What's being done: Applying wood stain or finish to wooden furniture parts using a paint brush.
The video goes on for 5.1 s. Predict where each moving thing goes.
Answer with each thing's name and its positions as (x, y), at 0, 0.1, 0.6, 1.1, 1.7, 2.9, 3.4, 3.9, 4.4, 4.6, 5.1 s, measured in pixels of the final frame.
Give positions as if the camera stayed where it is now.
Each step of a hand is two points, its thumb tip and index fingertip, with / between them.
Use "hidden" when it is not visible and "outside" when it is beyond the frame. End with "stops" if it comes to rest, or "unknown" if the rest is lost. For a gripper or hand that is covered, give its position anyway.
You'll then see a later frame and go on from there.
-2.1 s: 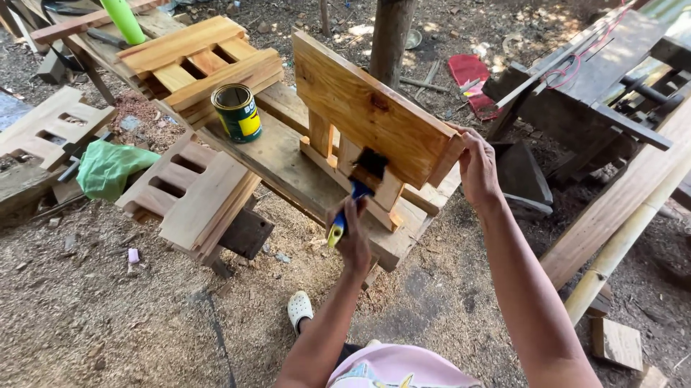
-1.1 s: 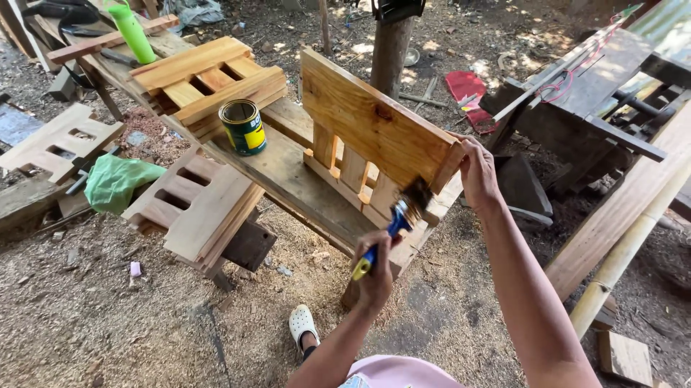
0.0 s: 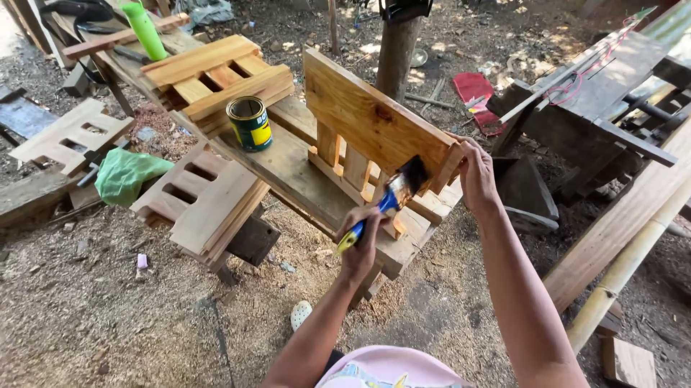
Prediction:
blue-handled paint brush: (387, 202) (364, 194) (293, 138) (173, 70) (236, 97) (223, 72) (233, 78) (237, 84) (242, 89) (231, 91) (216, 77)
stained slatted wooden panel with a dark knot: (374, 138) (372, 136) (377, 139) (385, 143) (393, 147) (387, 142) (399, 155) (359, 126) (375, 131) (387, 148) (387, 147)
left hand: (370, 214)/(372, 212) (360, 205)/(363, 201) (283, 148)/(286, 146) (172, 57)/(173, 65) (239, 79)/(237, 82) (227, 53)/(224, 58) (237, 64)/(232, 67) unknown
right hand: (467, 142)/(449, 137) (466, 141)/(449, 136) (473, 142)/(459, 137) (482, 163)/(474, 168) (489, 162)/(476, 158) (480, 151)/(469, 147) (516, 178)/(508, 170) (475, 155)/(465, 155) (490, 163)/(487, 163) (505, 168)/(490, 161) (487, 157)/(473, 162)

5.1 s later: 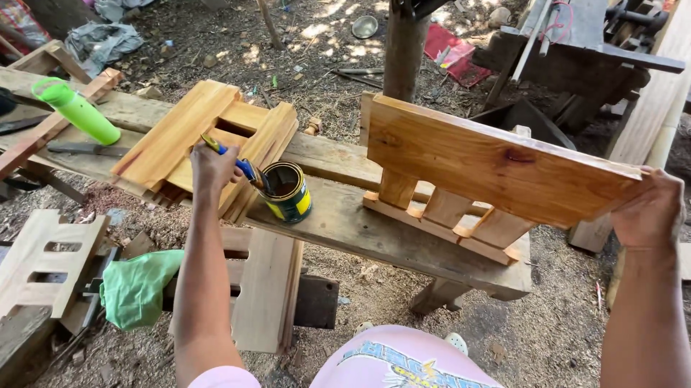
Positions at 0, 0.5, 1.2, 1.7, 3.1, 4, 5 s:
blue-handled paint brush: (245, 168) (246, 170) (244, 170) (248, 188) (404, 240) (454, 236) (443, 229)
stained slatted wooden panel with a dark knot: (484, 179) (486, 180) (483, 176) (486, 170) (491, 160) (508, 163) (502, 160)
left hand: (235, 147)/(234, 151) (240, 147)/(237, 156) (235, 148)/(232, 154) (236, 173)/(235, 180) (381, 253)/(385, 252) (438, 245)/(439, 243) (429, 246)/(431, 245)
right hand: (655, 172)/(630, 179) (654, 176)/(631, 176) (652, 177)/(630, 180) (657, 163)/(633, 154) (654, 147)/(629, 148) (676, 142)/(648, 143) (664, 137)/(635, 136)

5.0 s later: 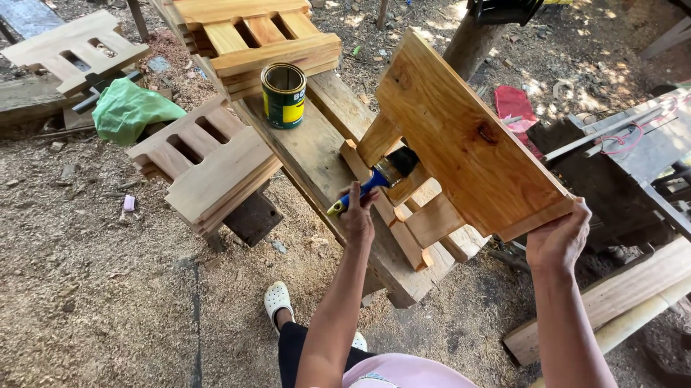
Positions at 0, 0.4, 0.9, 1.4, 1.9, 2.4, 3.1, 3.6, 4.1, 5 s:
blue-handled paint brush: (375, 180) (372, 179) (380, 189) (362, 219) (389, 215) (368, 164) (373, 186) (386, 195) (396, 236) (390, 233)
stained slatted wooden panel with a dark knot: (453, 153) (452, 152) (454, 152) (453, 154) (459, 153) (465, 156) (462, 156) (469, 153) (467, 151) (451, 151)
left hand: (354, 184)/(357, 187) (349, 185)/(353, 187) (369, 186)/(372, 189) (348, 217)/(349, 219) (387, 209)/(388, 214) (352, 157)/(351, 159) (369, 175)/(370, 180) (378, 185)/(377, 186) (385, 231)/(386, 233) (371, 233)/(374, 239)

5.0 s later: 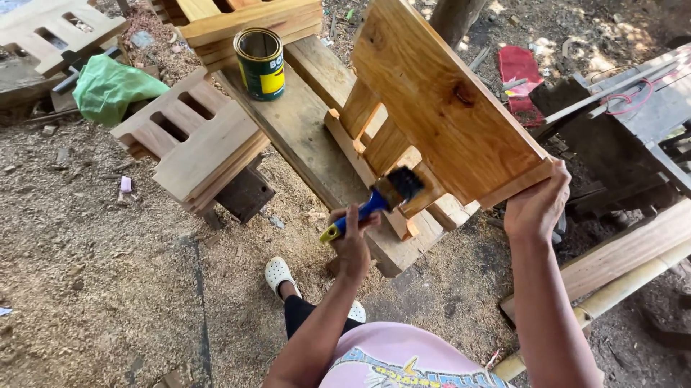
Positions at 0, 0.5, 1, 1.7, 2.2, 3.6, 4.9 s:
blue-handled paint brush: (373, 205) (388, 217) (399, 218) (379, 214) (394, 219) (397, 220) (393, 192)
left hand: (353, 206)/(357, 212) (368, 221)/(373, 223) (379, 223)/(381, 228) (357, 219)/(360, 222) (373, 223)/(376, 227) (388, 214)/(387, 221) (372, 187)/(374, 192)

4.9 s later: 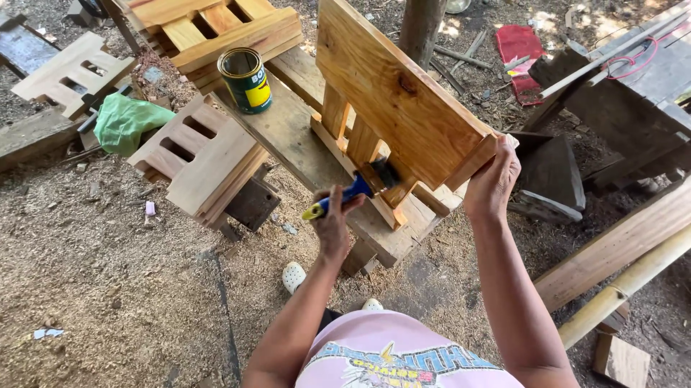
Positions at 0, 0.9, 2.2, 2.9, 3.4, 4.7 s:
blue-handled paint brush: (357, 189) (361, 201) (375, 211) (348, 189) (328, 202) (307, 145)
stained slatted wooden panel with a dark knot: (394, 110) (391, 111) (389, 104) (372, 116) (370, 122) (380, 132)
left hand: (336, 187)/(340, 191) (339, 201)/(346, 206) (356, 230)/(365, 227) (328, 207)/(330, 208) (303, 217)/(315, 219) (295, 158)/(301, 152)
right hand: (508, 137)/(487, 141) (503, 139)/(480, 139) (507, 146)/(486, 143) (496, 164)/(480, 160) (486, 164)/(474, 166) (491, 175)/(480, 185)

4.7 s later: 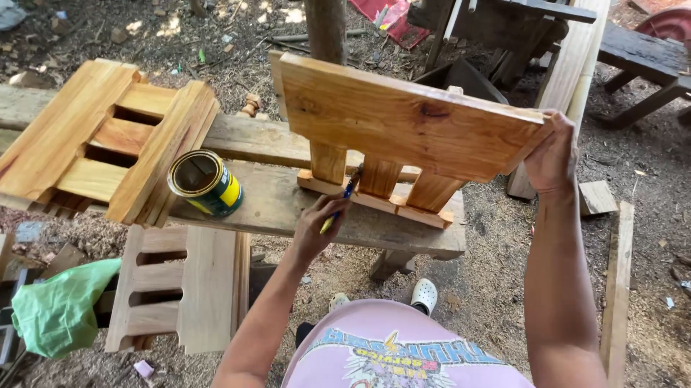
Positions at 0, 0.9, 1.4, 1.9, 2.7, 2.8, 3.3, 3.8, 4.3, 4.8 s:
blue-handled paint brush: (348, 192) (338, 189) (316, 214) (315, 163) (314, 102) (331, 118) (400, 147) (350, 126) (397, 140) (481, 146)
stained slatted wooden panel with a dark knot: (402, 133) (395, 134) (399, 133) (400, 194) (406, 203) (406, 208) (415, 206) (396, 216) (403, 209) (429, 202)
left hand: (344, 211)/(348, 202) (337, 199)/(338, 192) (309, 215)/(311, 207) unknown
right hand: (557, 111)/(542, 124) (558, 119)/(533, 120) (567, 135)/(532, 131) (559, 256)/(526, 233) (512, 276)/(505, 256) (510, 279)/(504, 259) (524, 286)/(518, 271) (501, 290)/(491, 271) (515, 283)/(508, 268) (524, 278)/(521, 260)

